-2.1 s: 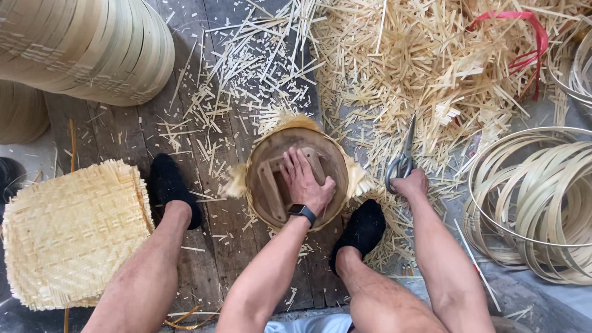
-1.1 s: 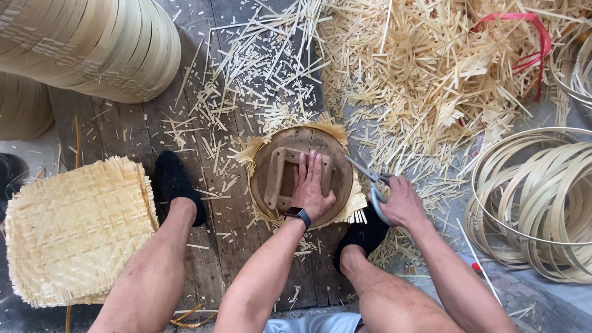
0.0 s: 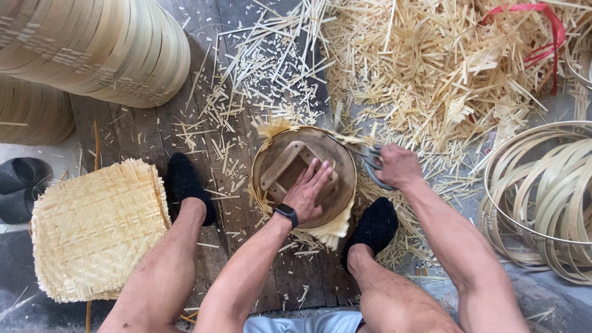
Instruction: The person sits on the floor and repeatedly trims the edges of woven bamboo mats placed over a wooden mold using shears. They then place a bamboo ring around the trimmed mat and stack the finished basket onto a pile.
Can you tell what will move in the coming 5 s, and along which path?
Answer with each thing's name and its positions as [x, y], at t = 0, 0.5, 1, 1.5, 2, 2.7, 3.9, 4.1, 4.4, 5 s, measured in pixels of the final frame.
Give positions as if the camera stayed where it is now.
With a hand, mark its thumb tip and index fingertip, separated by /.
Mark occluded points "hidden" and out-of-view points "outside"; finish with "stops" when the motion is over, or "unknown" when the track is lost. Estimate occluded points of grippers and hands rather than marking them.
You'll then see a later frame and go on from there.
left hand: [318, 207]/[331, 167] [337, 179]/[304, 161] [335, 196]/[311, 163] [325, 211]/[317, 172] [317, 215]/[316, 179] [332, 193]/[303, 157] [327, 210]/[317, 172] [335, 179]/[296, 170] [342, 188]/[306, 166] [338, 208]/[316, 169]
right hand: [377, 158]/[387, 158] [367, 164]/[383, 153] [375, 160]/[387, 160] [375, 161]/[385, 156] [382, 160]/[389, 160] [376, 164]/[388, 161] [373, 168]/[389, 149] [375, 180]/[394, 162] [372, 169]/[383, 163] [384, 164]/[394, 158]

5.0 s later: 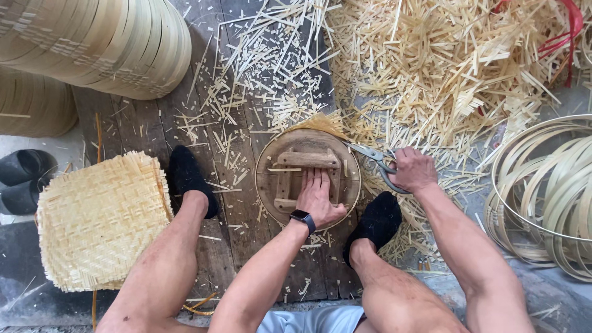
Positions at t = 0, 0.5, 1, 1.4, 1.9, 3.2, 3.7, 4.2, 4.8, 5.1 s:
large metal shears: [379, 157] [378, 156] [376, 157] [374, 155] [363, 150] [407, 152] stops
round wooden mold: [308, 179] [311, 179] [310, 182] [308, 185] [308, 187] [305, 187] [308, 189] [317, 174] [315, 163] [316, 169]
round woven bamboo basket: [308, 179] [311, 179] [310, 182] [308, 185] [308, 187] [306, 186] [307, 188] [316, 174] [315, 163] [314, 169]
left hand: [341, 205]/[319, 165] [332, 217]/[328, 174] [318, 227]/[330, 183] [298, 229]/[323, 197] [306, 224]/[324, 203] [291, 142]/[284, 143] [270, 162]/[264, 165] [268, 184]/[268, 189] [301, 212]/[298, 211] [281, 194]/[277, 195]
right hand: [388, 161]/[399, 156] [384, 161]/[397, 157] [379, 164]/[395, 153] [386, 163]/[395, 156] [379, 158]/[385, 156] [352, 190]/[356, 185] [356, 192]/[358, 186] [362, 179]/[366, 170] [362, 180]/[365, 179] [343, 172]/[348, 160]

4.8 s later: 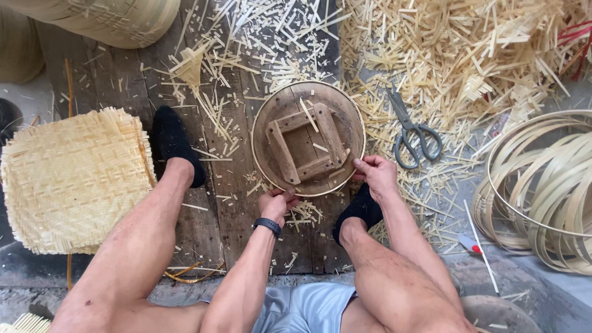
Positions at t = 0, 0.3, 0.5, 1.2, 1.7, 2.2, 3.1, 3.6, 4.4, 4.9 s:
round wooden mold: [308, 139] [308, 146] [308, 129] [358, 186] hidden hidden [291, 130] stops
round woven bamboo basket: [308, 139] [308, 146] [292, 113] [240, 117] [285, 136] [303, 136] hidden hidden hidden hidden
square woven bamboo mat: [77, 180] [77, 180] [77, 180] [77, 180] [77, 180] [77, 180] [77, 180] [77, 180] [77, 180] [37, 232]
left hand: [290, 189]/[287, 188] [271, 171]/[267, 171] [275, 163]/[262, 154] [184, 131]/[188, 112] [219, 101]/[224, 109] [345, 194]/[350, 167] unknown
right hand: [357, 160]/[360, 159] [340, 151]/[346, 139] [319, 133]/[310, 123] [418, 171]/[395, 136] [382, 164]/[351, 166] [377, 173]/[366, 175] [376, 164]/[367, 167] [375, 161]/[366, 165] [379, 155]/[371, 158] [378, 153]/[371, 156]

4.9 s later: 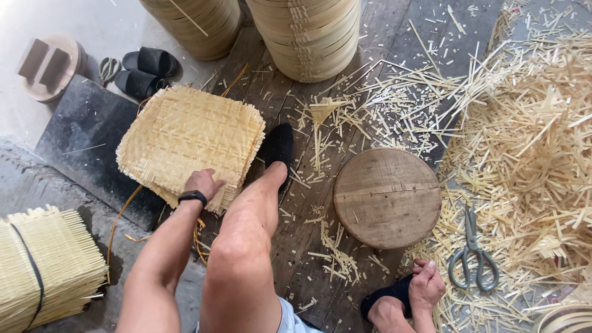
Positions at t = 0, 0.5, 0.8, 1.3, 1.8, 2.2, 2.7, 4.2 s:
square woven bamboo mat: [191, 145] [184, 143] [165, 125] [153, 119] [418, 152] [390, 205] [391, 204] [394, 202]
left hand: [225, 182]/[213, 170] [225, 175]/[223, 176] [172, 149]/[171, 153] [131, 131]/[129, 137] [334, 165]/[345, 148] [328, 201]/[328, 193] [338, 192]/[333, 187] [355, 183]/[342, 157]
right hand: [431, 260]/[419, 261] [433, 263]/[419, 263] [434, 261]/[420, 262] [435, 261]/[421, 261] [457, 258]/[449, 236] [417, 255]/[417, 259] [376, 234]/[400, 208] outside

